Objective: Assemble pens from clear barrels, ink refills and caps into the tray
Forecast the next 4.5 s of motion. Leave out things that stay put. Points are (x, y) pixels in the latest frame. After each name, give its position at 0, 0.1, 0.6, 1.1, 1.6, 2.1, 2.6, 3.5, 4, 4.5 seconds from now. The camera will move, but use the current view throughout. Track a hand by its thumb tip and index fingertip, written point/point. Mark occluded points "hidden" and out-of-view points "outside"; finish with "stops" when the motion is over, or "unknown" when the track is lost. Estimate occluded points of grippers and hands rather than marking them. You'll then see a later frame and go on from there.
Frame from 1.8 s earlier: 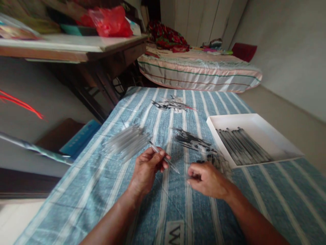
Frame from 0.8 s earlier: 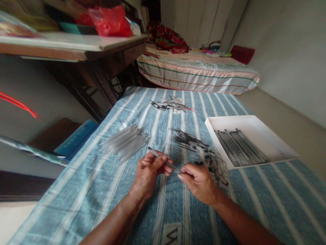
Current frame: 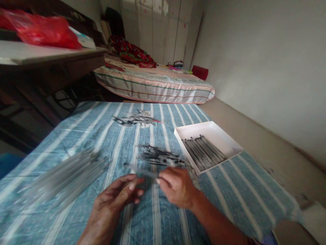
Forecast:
clear pen barrel: (143, 173) (176, 153) (204, 148) hidden hidden hidden hidden hidden hidden hidden
clear pen barrel: hidden hidden hidden hidden hidden (97, 181) (108, 193) (120, 212) (127, 200) (126, 201)
black ink refill: hidden hidden hidden hidden hidden (160, 170) (145, 179) (148, 200) hidden hidden
left hand: (138, 182)/(137, 178) (134, 181)/(131, 177) (100, 180)/(100, 177) (97, 186)/(99, 184) (95, 184)/(99, 187) (99, 185)/(103, 186) (119, 190)/(125, 185) (129, 215)/(134, 219) (133, 203)/(140, 189) (134, 200)/(140, 194)
right hand: (162, 177)/(162, 182) (183, 158)/(182, 163) (209, 153)/(211, 159) (175, 169)/(173, 172) (169, 171)/(166, 171) (168, 169)/(166, 172) (164, 178)/(163, 183) (165, 190)/(168, 198) (172, 174)/(171, 172) (178, 180)/(179, 182)

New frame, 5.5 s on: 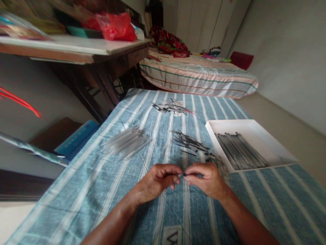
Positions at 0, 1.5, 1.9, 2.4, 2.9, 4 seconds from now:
small black pen plug: (184, 175) (181, 178) (181, 181) (181, 180) (180, 179) hidden
left hand: (180, 179)/(184, 178) (178, 184)/(181, 185) (178, 185)/(177, 180) (180, 185)/(177, 179) (180, 186)/(177, 180) (179, 180)/(181, 182)
right hand: (186, 177)/(186, 180) (181, 182)/(181, 183) (182, 182)/(183, 187) (183, 182)/(184, 186) (181, 182)/(186, 188) (183, 175)/(193, 185)

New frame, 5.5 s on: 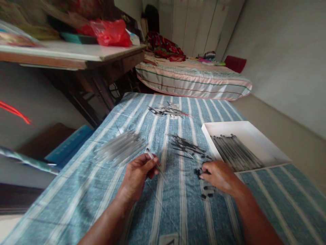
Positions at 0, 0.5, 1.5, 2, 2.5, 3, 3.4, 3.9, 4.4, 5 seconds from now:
clear pen barrel: (157, 165) (162, 167) (164, 168) (167, 167) (227, 142) (238, 148) hidden hidden hidden hidden
clear pen barrel: hidden hidden hidden hidden hidden hidden hidden (147, 158) (157, 163) (161, 167)
small black pen plug: (147, 150) (147, 154) (149, 156) (152, 154) (220, 129) (232, 135) hidden hidden hidden hidden
clear pen cap: (201, 173) (181, 184) (179, 179) (177, 173) hidden hidden hidden hidden hidden hidden
left hand: (159, 158)/(157, 163) (162, 161)/(161, 165) (166, 163)/(164, 165) (169, 163)/(168, 166) (141, 153)/(140, 148) (137, 157)/(137, 153) (138, 157)/(138, 157) (150, 158)/(152, 156) (161, 164)/(165, 159) (166, 169)/(169, 166)
right hand: (203, 175)/(205, 176) (180, 189)/(185, 188) (179, 183)/(183, 187) (175, 178)/(176, 183) (234, 148)/(234, 152) (241, 152)/(241, 157) (206, 158)/(201, 159) (206, 172)/(206, 171) (202, 163)/(199, 164) (198, 161)/(196, 161)

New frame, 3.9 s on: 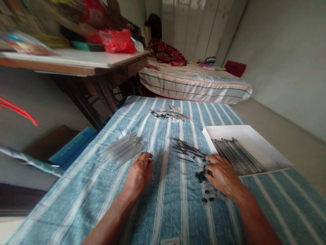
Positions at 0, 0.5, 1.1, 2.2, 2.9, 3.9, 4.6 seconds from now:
clear pen barrel: (150, 161) (159, 165) (163, 169) (162, 170) (162, 171) (160, 188) (173, 177)
black ink refill: hidden hidden (189, 161) (186, 164) (184, 168) (182, 184) hidden
left hand: (152, 161)/(154, 159) (163, 167)/(166, 162) (168, 171)/(171, 169) (167, 173)/(172, 168) (167, 174)/(171, 168) (168, 193)/(168, 201) (175, 184)/(177, 181)
right hand: (207, 175)/(207, 175) (204, 166)/(200, 167) (200, 164)/(198, 164) (198, 165)/(195, 170) (198, 167)/(195, 173) (195, 181)/(197, 188) (198, 170)/(196, 167)

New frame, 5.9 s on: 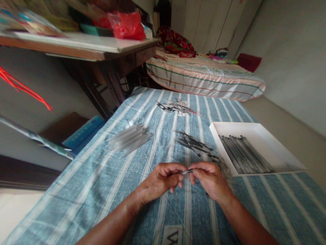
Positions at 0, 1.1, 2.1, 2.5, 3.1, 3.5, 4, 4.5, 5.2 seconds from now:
clear pen barrel: (176, 173) (175, 175) (177, 178) (177, 177) (177, 180) (179, 178) (172, 164) (168, 157) (170, 159)
small black pen plug: (190, 171) (187, 173) (186, 177) (186, 177) (185, 168) (184, 162) (182, 155) (165, 142) (156, 144)
clear pen cap: hidden hidden hidden hidden hidden hidden hidden (203, 173) (190, 179)
left hand: (185, 178)/(188, 173) (186, 179)/(187, 183) (184, 182)/(185, 188) (184, 183)/(184, 189) (185, 184)/(185, 189) (183, 181)/(185, 187) (176, 167)/(173, 171) (175, 159)/(171, 158) (174, 157)/(171, 158)
right hand: (194, 172)/(190, 169) (191, 176)/(187, 176) (189, 176)/(194, 185) (187, 179)/(191, 185) (188, 178)/(193, 188) (188, 176)/(193, 185) (216, 161)/(217, 165) (204, 175)/(205, 175) (189, 185)/(193, 181)

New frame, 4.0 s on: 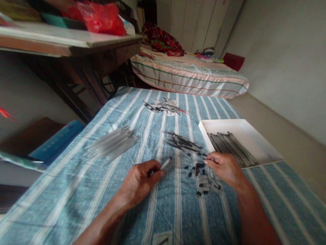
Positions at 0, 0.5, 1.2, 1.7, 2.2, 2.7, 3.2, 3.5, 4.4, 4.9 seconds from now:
clear pen barrel: (160, 169) (155, 162) (157, 164) (161, 167) (158, 166) (167, 161) (228, 146) (229, 147) hidden hidden
clear pen barrel: hidden hidden hidden hidden hidden hidden hidden hidden (138, 156) (146, 159)
small black pen plug: (171, 158) (151, 146) (140, 150) (143, 151) (141, 153) (153, 149) hidden hidden hidden hidden
clear pen cap: hidden (194, 174) (179, 182) (177, 181) (174, 177) (179, 171) hidden hidden hidden hidden
left hand: (164, 172)/(161, 177) (162, 164)/(158, 163) (160, 162)/(158, 163) (162, 164)/(160, 164) (162, 164)/(159, 166) (167, 165)/(167, 163) (127, 150)/(128, 146) (127, 154)/(127, 151) (139, 155)/(142, 157) (150, 161)/(155, 157)
right hand: (205, 161)/(207, 165) (195, 176)/(196, 176) (178, 189)/(182, 185) (176, 187)/(178, 186) (175, 182)/(176, 186) (183, 171)/(181, 176) (234, 151)/(233, 154) (232, 152)/(235, 158) (190, 158)/(189, 159) (194, 163)/(192, 169)

